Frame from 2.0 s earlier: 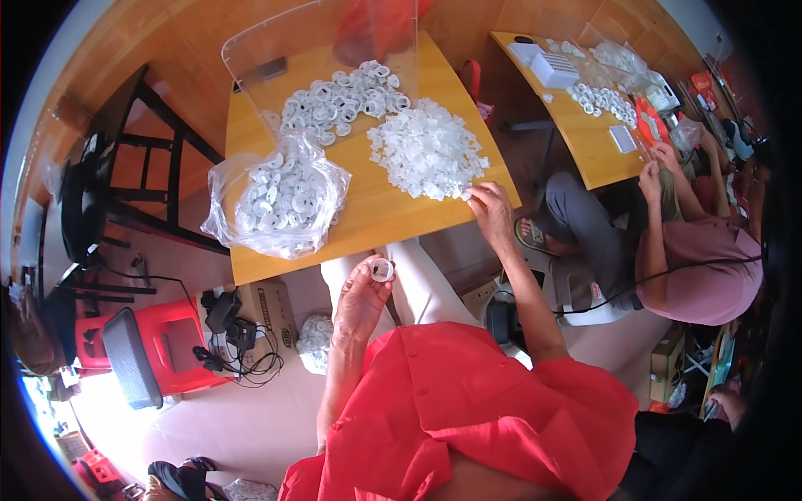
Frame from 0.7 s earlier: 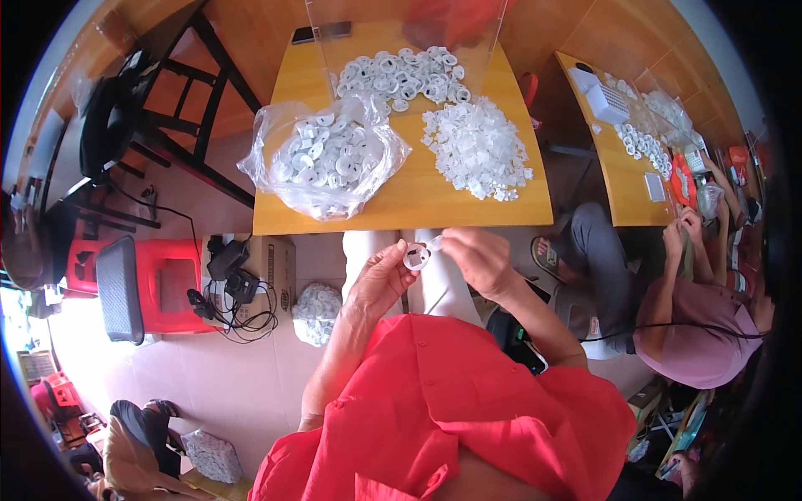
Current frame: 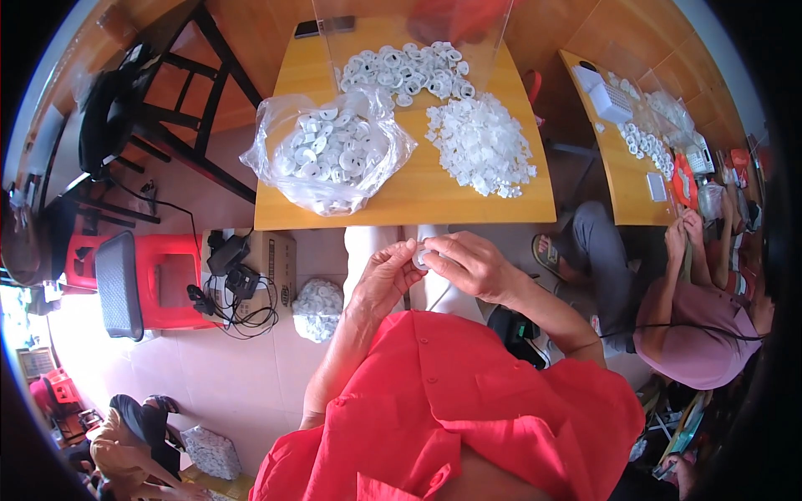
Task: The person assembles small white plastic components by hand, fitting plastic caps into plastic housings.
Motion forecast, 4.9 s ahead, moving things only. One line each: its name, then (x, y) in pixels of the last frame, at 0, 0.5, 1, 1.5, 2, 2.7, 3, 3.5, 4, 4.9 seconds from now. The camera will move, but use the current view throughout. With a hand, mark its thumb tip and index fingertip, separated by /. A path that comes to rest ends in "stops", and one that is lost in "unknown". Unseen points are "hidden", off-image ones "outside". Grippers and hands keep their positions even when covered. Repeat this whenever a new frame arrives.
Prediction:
white round plastic housing: (422, 258) (421, 256) (422, 249) (416, 239) (409, 238) (377, 208) (329, 142) hidden hidden hidden
white round plastic housing: hidden hidden hidden hidden hidden hidden hidden hidden (436, 203) (418, 260)
left hand: (405, 241)/(414, 245) (404, 241)/(413, 244) (412, 244)/(422, 243) (410, 241)/(417, 230) (408, 243)/(411, 231) (367, 210)/(374, 202) (318, 154)/(314, 126) (382, 226)/(387, 208) (403, 223)/(403, 206) (399, 247)/(414, 240)
right hand: (440, 262)/(436, 256) (441, 264)/(434, 255) (438, 264)/(431, 256) (428, 249)/(435, 238) (417, 243)/(423, 239) (413, 222)/(413, 208) (423, 133)/(422, 122) (411, 118)/(403, 103) (449, 195)/(434, 191) (417, 251)/(421, 239)

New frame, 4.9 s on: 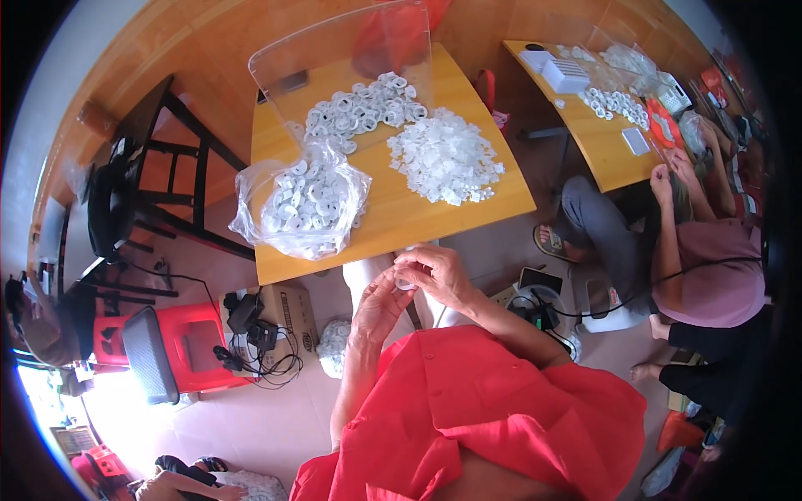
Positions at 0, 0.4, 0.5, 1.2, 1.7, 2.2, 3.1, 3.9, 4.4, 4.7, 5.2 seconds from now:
white round plastic housing: (405, 281) (404, 274) (406, 273) (403, 269) (401, 270) (401, 270) (403, 266) (402, 264) (403, 266) (402, 267) (396, 267)
small translucent plastic cap: hidden (476, 197) (476, 196) (472, 197) (402, 267) hidden hidden hidden hidden hidden hidden
right hand: (400, 272)/(401, 262) (478, 201)/(482, 193) (479, 201)/(483, 192) (473, 200)/(470, 189) (411, 269)/(398, 258) (410, 269)/(399, 259) (414, 264)/(405, 256) (416, 264)/(406, 254) (415, 264)/(406, 255) (414, 265)/(406, 257) (409, 270)/(403, 265)

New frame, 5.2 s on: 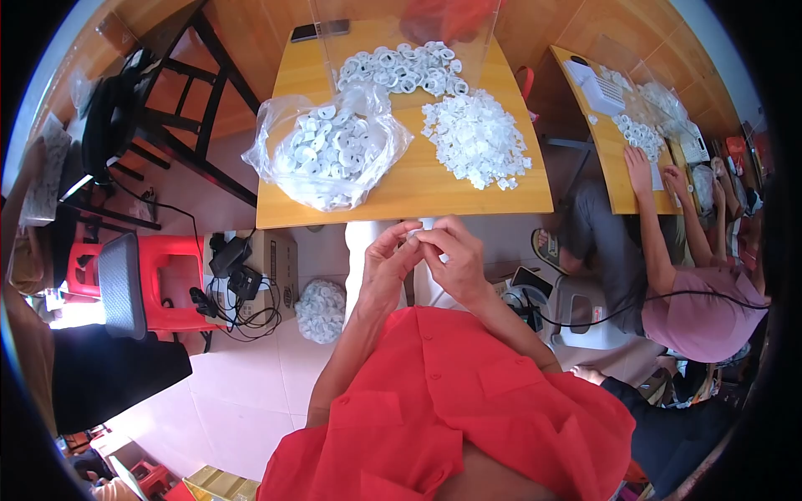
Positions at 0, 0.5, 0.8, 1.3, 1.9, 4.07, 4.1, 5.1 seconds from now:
small translucent plastic cap: hidden hidden hidden hidden hidden (501, 184) (500, 184) (442, 217)
left hand: (412, 237)/(417, 223) (406, 233)/(409, 222) (406, 238)/(407, 230) (325, 157)/(326, 136) (398, 229)/(399, 211) (391, 223)/(405, 219) (391, 223)/(406, 218) (394, 229)/(413, 219)
right hand: (426, 241)/(423, 235) (417, 238)/(419, 227) (414, 237)/(417, 236) (427, 214)/(427, 204) (386, 111)/(392, 99) (503, 189)/(509, 185) (504, 189)/(509, 186) (448, 218)/(446, 208)

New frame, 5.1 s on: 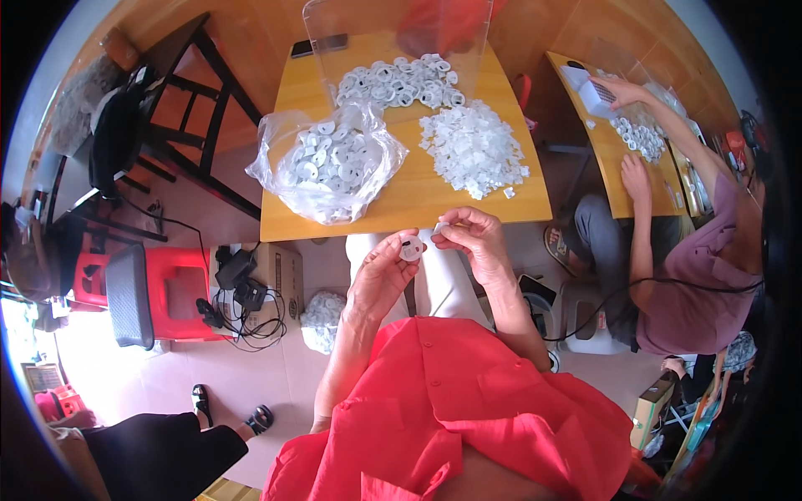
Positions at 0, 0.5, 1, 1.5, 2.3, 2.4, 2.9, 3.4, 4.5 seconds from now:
small translucent plastic cap: (440, 228) (436, 243) (426, 248) (433, 241) (417, 251) hidden hidden hidden hidden
left hand: (393, 241)/(411, 230) (394, 243)/(414, 232) (395, 243)/(413, 232) (392, 241)/(415, 230) (394, 245)/(413, 233) (397, 246)/(414, 233) (402, 245)/(413, 231) (411, 247)/(412, 231) (410, 248)/(415, 232)
right hand: (445, 229)/(443, 219) (441, 253)/(444, 234) (429, 259)/(431, 236) (439, 254)/(443, 225) (420, 260)/(417, 240) (421, 260)/(415, 241) (418, 256)/(410, 224) (422, 245)/(424, 232) (421, 244)/(426, 244)

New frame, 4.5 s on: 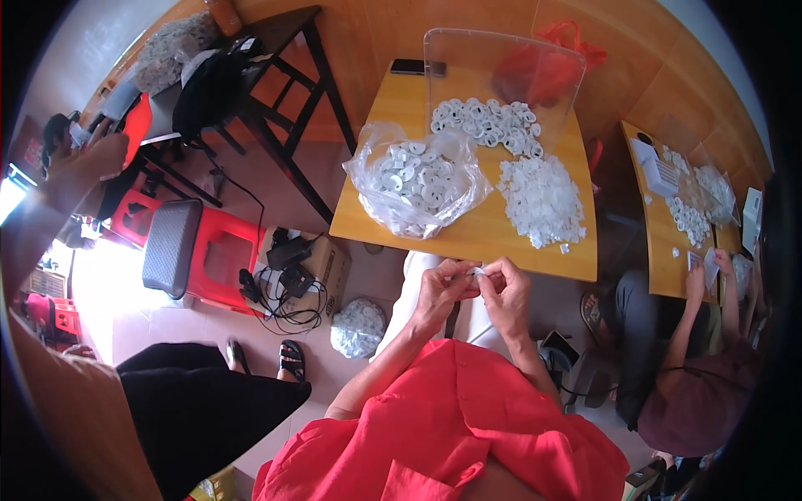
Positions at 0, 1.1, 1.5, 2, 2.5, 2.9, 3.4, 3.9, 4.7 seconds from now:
white round plastic housing: hidden hidden hidden hidden hidden hidden hidden (481, 211) (437, 243)
small translucent plastic cap: hidden hidden hidden (537, 243) (525, 245) (523, 244) (522, 243) (520, 242) (466, 249)
clear plastic bag of white parts: (416, 180) (416, 180) (416, 180) (416, 180) (416, 180) (399, 179) (393, 184) (407, 178) (407, 178)
left hand: (469, 276)/(477, 263) (405, 192)/(407, 175) (411, 207)/(413, 187) (442, 268)/(447, 262) (485, 191)/(486, 161) (444, 152)/(446, 136) (455, 152)/(458, 145) (480, 210)/(480, 200) (430, 242)/(434, 231)
right hand: (481, 275)/(485, 276) (501, 257)/(501, 254) (530, 258)/(530, 255) (535, 245)/(541, 241) (527, 248)/(528, 238) (527, 247)/(526, 240) (525, 249)/(525, 241) (522, 242)/(524, 235) (467, 246)/(468, 232)

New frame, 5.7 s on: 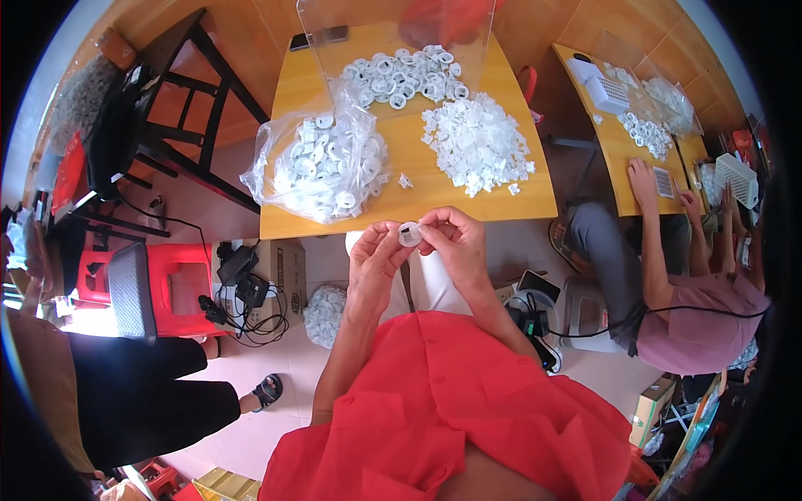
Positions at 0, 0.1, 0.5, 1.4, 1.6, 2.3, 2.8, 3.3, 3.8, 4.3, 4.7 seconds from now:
left hand: (390, 229)/(397, 222) (389, 229)/(399, 221) (390, 229)/(402, 220) (397, 235)/(406, 223) (398, 234)/(408, 224) (413, 248)/(413, 224) (410, 242)/(407, 225) (410, 242)/(412, 225) (313, 172)/(313, 149) (408, 191)/(399, 173) (413, 189)/(409, 180)
right hand: (423, 227)/(423, 220) (427, 225)/(426, 219) (433, 226)/(428, 217) (426, 237)/(422, 232) (424, 235)/(424, 233) (425, 232)/(422, 229) (425, 237)/(425, 227) (419, 238)/(421, 231) (431, 216)/(430, 207) (467, 215)/(467, 212) (475, 206)/(483, 200)

